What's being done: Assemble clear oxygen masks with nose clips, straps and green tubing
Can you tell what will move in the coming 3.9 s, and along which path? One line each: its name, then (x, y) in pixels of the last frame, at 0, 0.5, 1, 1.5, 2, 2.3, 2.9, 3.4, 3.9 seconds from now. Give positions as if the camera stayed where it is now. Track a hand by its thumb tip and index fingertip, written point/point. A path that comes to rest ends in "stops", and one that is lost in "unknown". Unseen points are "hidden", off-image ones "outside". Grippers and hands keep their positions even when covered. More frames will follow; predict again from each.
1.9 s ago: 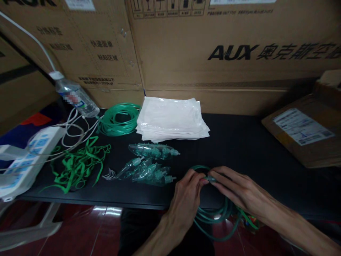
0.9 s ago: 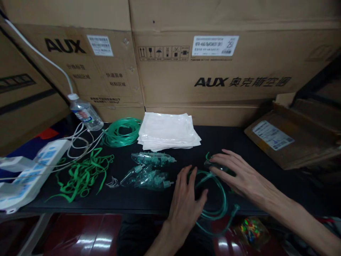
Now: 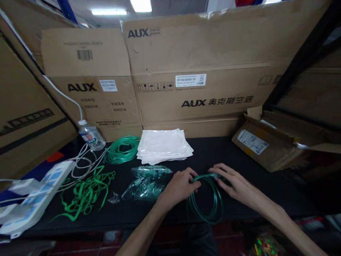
oxygen mask with coiled green tubing: (207, 195) (208, 190) (212, 154) (199, 169) (203, 165) (199, 165) (202, 182) (198, 188) (192, 184)
left hand: (199, 182)/(199, 179) (211, 157)/(210, 164) (188, 147)/(194, 153) (178, 157)/(181, 154) (193, 165)/(194, 162) (192, 172)/(197, 171) (197, 188)/(202, 185) (198, 187)/(191, 184) (196, 186)/(191, 187)
right hand: (215, 178)/(206, 171) (213, 176)/(211, 182) (221, 142)/(222, 153) (204, 166)/(205, 170) (206, 161)/(204, 163) (202, 162)/(204, 164) (210, 171)/(204, 167) (203, 180)/(201, 180) (194, 184)/(193, 178)

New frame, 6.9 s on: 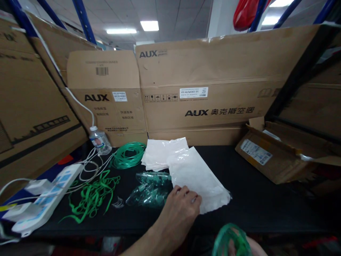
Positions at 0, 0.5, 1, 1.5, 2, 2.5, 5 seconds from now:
oxygen mask with coiled green tubing: hidden (215, 238) (222, 222) (209, 212) (201, 212) (204, 207) (240, 170)
white packaging pouch: (197, 179) (192, 178) (191, 178) (179, 178) (187, 177) (190, 181) (243, 175)
left hand: (197, 205)/(200, 202) (194, 200)/(197, 200) (201, 206)/(203, 206) (202, 213)/(206, 199) (196, 206)/(203, 205) (199, 210)/(206, 211) (221, 159)/(219, 159)

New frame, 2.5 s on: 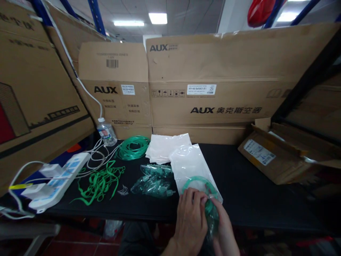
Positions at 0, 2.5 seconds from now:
oxygen mask with coiled green tubing: (205, 199) (242, 168)
white packaging pouch: (193, 174) (245, 173)
left hand: (201, 201)/(208, 203) (224, 157)/(222, 157)
right hand: (211, 196)/(206, 196) (259, 185)/(259, 180)

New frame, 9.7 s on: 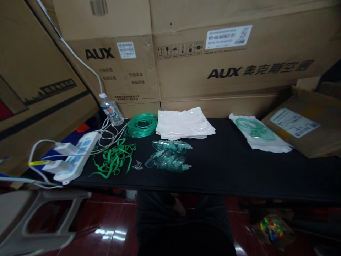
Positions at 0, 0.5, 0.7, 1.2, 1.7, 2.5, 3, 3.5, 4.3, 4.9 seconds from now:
clear green oxygen mask: (174, 164) (174, 164) (174, 164) (174, 164) (174, 164) (174, 164) (174, 164) (174, 164) (176, 163) (199, 164)
small metal nose clip: hidden hidden hidden hidden hidden (140, 153) (143, 154) (140, 151) (167, 166) (176, 164)

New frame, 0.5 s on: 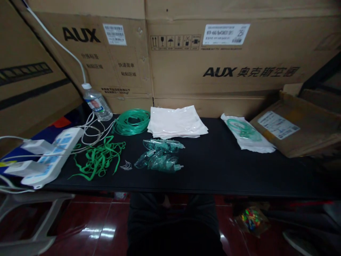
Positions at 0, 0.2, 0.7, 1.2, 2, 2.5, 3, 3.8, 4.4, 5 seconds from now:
clear green oxygen mask: (166, 165) (166, 165) (166, 165) (166, 165) (166, 165) (166, 165) (166, 165) (170, 164) (193, 165) (191, 171)
small metal nose clip: hidden hidden hidden hidden (131, 153) (135, 154) (131, 151) (160, 167) (170, 166) (176, 164)

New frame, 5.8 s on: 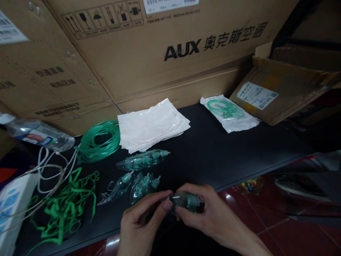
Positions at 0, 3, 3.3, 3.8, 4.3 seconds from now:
clear green oxygen mask: (186, 203) (180, 213) (180, 205) (179, 203) (180, 202)
small metal nose clip: (172, 198) (169, 210) (171, 203) (174, 201) (177, 200)
left hand: (170, 202)/(170, 195) (165, 212)/(164, 210) (166, 203)/(168, 193) (168, 201)/(171, 193) (176, 202)/(178, 199)
right hand: (176, 212)/(174, 213) (173, 235)/(172, 203) (170, 222)/(174, 201) (174, 204)/(176, 209) (181, 204)/(178, 208)

